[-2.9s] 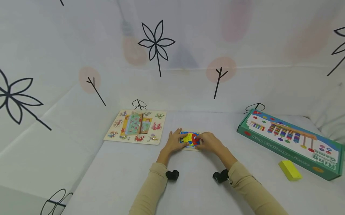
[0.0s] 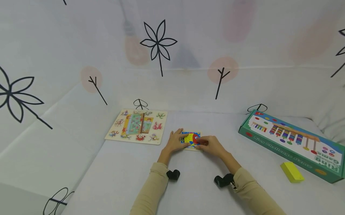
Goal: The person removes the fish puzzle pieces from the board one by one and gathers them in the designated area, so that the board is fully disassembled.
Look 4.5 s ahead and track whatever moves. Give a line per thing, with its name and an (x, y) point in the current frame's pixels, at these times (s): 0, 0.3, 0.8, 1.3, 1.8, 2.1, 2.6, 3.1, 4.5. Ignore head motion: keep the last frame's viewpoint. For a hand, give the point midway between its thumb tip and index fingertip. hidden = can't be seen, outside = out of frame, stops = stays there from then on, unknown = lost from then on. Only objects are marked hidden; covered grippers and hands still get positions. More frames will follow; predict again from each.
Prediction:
red and light blue corner puzzle piece: (196, 145) (196, 144) (197, 144) (197, 144) (197, 145) (197, 144) (218, 147) (239, 155) (243, 159)
right hand: (202, 144) (202, 144) (202, 144) (201, 145) (200, 146) (201, 146) (222, 147) (243, 154) (247, 158)

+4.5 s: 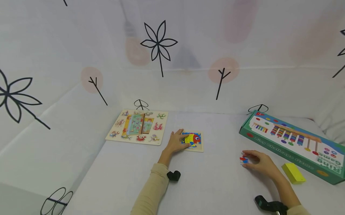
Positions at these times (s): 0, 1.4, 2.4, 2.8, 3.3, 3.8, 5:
right hand: (248, 159) (228, 141) (205, 140) (204, 140) (203, 140) (203, 141) (206, 140)

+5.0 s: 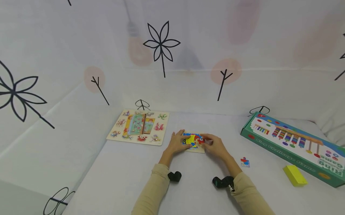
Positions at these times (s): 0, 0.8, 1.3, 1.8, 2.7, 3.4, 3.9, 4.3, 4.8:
red fish face puzzle piece: (201, 140) (239, 147) (243, 151) (244, 152) stops
right hand: (207, 141) (245, 146) (250, 150) (250, 151) (252, 153) (251, 153) (250, 153) (250, 150) (225, 136)

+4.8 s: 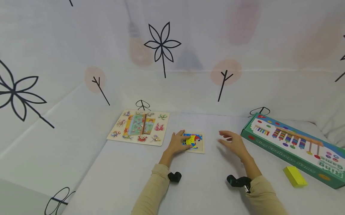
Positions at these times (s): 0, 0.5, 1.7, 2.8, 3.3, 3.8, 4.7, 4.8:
dark blue corner puzzle piece with red patch: (198, 137) (198, 137) (199, 137) (199, 137) (199, 136) (198, 138) (223, 137) (231, 137)
right hand: (225, 136) (204, 136) (202, 138) (204, 134) (205, 135) (202, 138) (229, 137) (236, 138)

